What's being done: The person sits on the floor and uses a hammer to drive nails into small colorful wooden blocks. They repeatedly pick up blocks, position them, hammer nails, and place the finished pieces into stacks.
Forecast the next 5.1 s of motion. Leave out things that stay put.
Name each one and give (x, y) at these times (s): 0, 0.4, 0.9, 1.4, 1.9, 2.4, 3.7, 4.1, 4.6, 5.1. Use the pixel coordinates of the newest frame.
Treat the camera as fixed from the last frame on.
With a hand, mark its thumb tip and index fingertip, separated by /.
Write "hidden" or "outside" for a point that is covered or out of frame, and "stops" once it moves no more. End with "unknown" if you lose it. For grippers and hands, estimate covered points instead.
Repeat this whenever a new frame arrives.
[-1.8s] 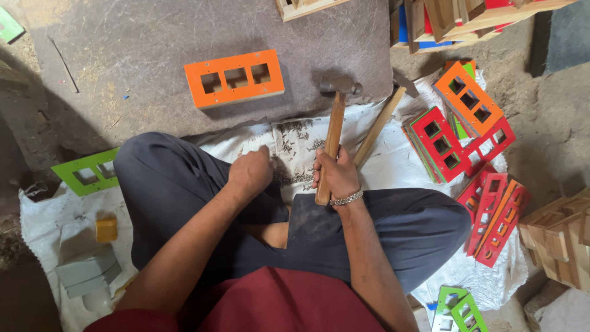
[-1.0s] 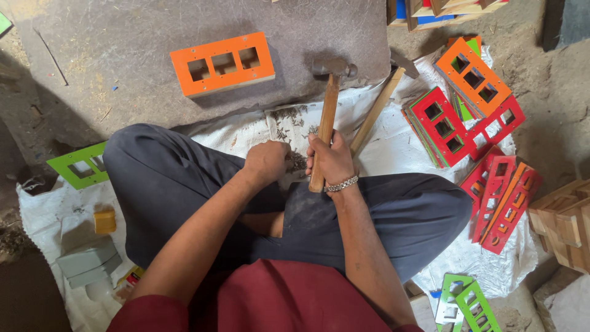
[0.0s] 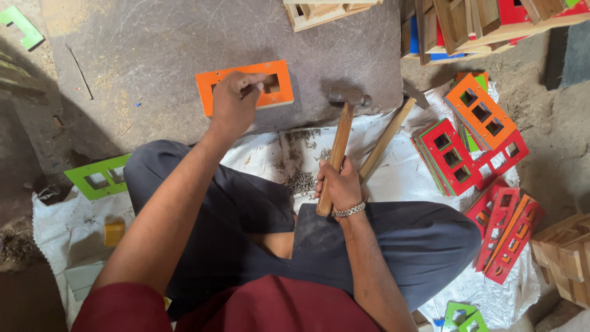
ball-peen hammer with wooden handle: (340, 141) (341, 141) (339, 138) (305, 102) (292, 92) (291, 91) (287, 93) (332, 148) (344, 149) (345, 145)
left hand: (260, 86)/(263, 78) (267, 63)/(268, 59) (267, 69)/(269, 63) (262, 68)/(260, 49) (262, 69)/(242, 38) (262, 69)/(239, 37) (248, 72)/(232, 34) (251, 73)/(237, 36) (219, 116)/(218, 54) (285, 170)/(290, 156)
right hand: (322, 161)/(327, 162) (321, 160)/(326, 161) (330, 147)/(330, 141) (300, 138)/(316, 107) (290, 129)/(300, 94) (291, 131)/(301, 96) (286, 130)/(296, 99) (318, 165)/(343, 136) (333, 159)/(355, 140) (334, 155)/(353, 137)

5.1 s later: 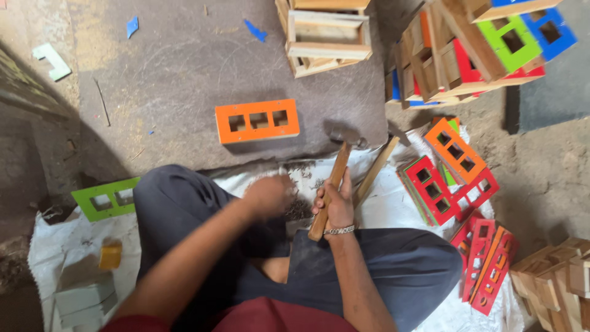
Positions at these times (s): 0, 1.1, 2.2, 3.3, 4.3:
ball-peen hammer with wooden handle: (337, 173) (335, 176) (335, 172) (254, 125) (257, 121)
left hand: (283, 196)/(287, 183) (257, 147)/(257, 140) (232, 109)/(236, 108) (227, 108)/(206, 80) (225, 110)/(189, 74)
right hand: (328, 182)/(344, 167) (325, 182)/(342, 164) (326, 180)/(343, 161) (257, 158)/(261, 125) (259, 152)/(267, 115)

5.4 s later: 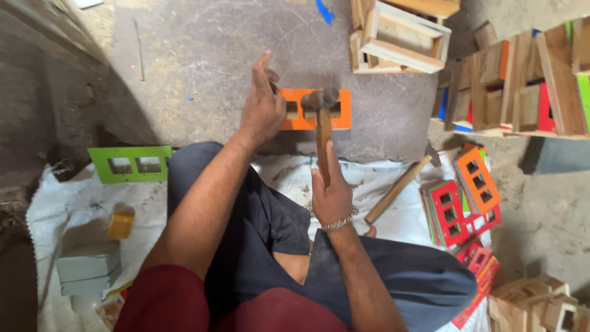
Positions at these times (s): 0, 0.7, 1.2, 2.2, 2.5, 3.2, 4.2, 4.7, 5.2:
ball-peen hammer with wooden handle: (324, 140) (374, 193) (374, 198) (426, 183) (404, 161) (378, 201) (364, 159) (363, 159) (375, 153)
wooden box with orange three-hole faceplate: (309, 110) (310, 109) (311, 116) (356, 115) (354, 113) (324, 117) (313, 120) (312, 118) (317, 122)
left hand: (276, 95)/(267, 52) (327, 173)/(311, 126) (313, 135)/(328, 101) (362, 134)/(368, 96) (361, 137)/(365, 99) (334, 129)/(334, 90) (322, 131)/(323, 96) (322, 131)/(323, 97) (322, 135)/(321, 101)
right hand: (317, 173)/(335, 145) (355, 207)/(385, 188) (359, 207)/(383, 191) (397, 214)/(439, 193) (385, 203)/(413, 172) (363, 221)/(388, 196) (355, 207)/(377, 173) (354, 207)/(377, 174) (354, 198)/(383, 168)

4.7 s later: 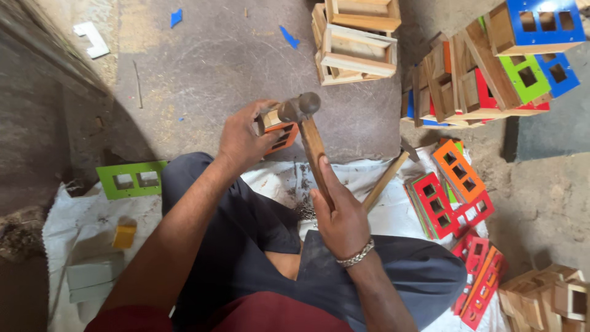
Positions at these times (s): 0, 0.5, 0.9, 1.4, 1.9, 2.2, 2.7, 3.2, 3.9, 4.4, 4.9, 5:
ball-peen hammer with wooden handle: (314, 149) (323, 142) (339, 159) (348, 190) (347, 187) (348, 188) (348, 188) (348, 183) (321, 149) (317, 135) (361, 114) (422, 143)
left hand: (281, 134)/(277, 104) (282, 138)/(276, 108) (271, 125)/(259, 102) (293, 191)/(285, 173) (309, 220)/(307, 218) (314, 201)/(317, 197) (288, 120)/(291, 117) (292, 123)/(295, 120) (289, 119)/(287, 105) (288, 120)/(277, 99) (284, 122)/(275, 96) (281, 122)/(274, 96)
right hand: (315, 194)/(328, 160) (313, 186)/(331, 154) (323, 197)/(348, 169) (335, 202)/(357, 182) (336, 202)/(355, 183) (336, 201)/(356, 182) (336, 199)/(355, 180) (334, 199)/(356, 178) (315, 179)/(327, 153) (311, 170)/(322, 142) (343, 162)/(370, 137) (367, 163)/(410, 144)

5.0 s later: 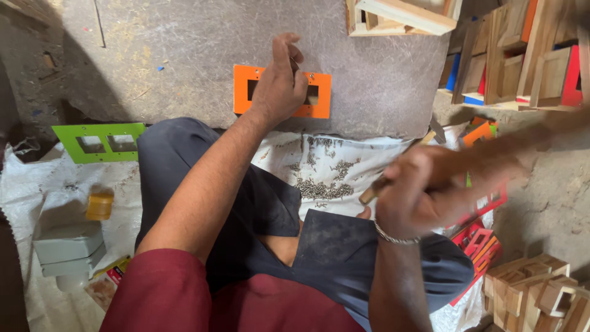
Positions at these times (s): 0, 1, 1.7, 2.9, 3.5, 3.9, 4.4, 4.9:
ball-peen hammer with wooden handle: (498, 152) (357, 152) (360, 177) (361, 168) (362, 163) (346, 152) (291, 104) (292, 92)
left hand: (297, 74)/(293, 37) (295, 72)/(295, 44) (313, 201)/(313, 194) (259, 66)/(262, 62) (256, 65)/(261, 61) (257, 65)/(260, 64) (253, 63)/(242, 32) (251, 62)/(233, 28)
right hand: (410, 161)/(479, 149) (335, 175)/(366, 149) (347, 185)/(368, 164) (348, 178)/(371, 159) (341, 177)/(372, 158) (325, 180)/(357, 151) (287, 148)/(302, 110) (286, 139)/(299, 101)

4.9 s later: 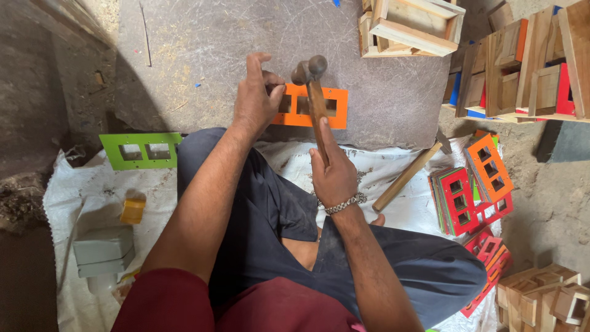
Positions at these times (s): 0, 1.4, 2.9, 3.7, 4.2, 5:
ball-peen hammer with wooden handle: (317, 111) (420, 87) (379, 191) (384, 195) (387, 185) (377, 180)
wooden box with orange three-hole faceplate: (305, 106) (305, 106) (300, 108) outside outside outside
pale open wooden box frame: (417, 24) (417, 24) (417, 24) (417, 24) (425, 30) (311, 114)
left hand: (279, 86)/(267, 58) (270, 87)/(256, 47) (313, 130)/(328, 91) outside (418, 58)/(425, 29) (308, 116)/(300, 100)
right hand: (310, 152)/(323, 119) (358, 144)/(407, 121) (366, 195)/(387, 181) (378, 200)/(389, 185) (379, 191)/(394, 178) (370, 182)/(360, 173)

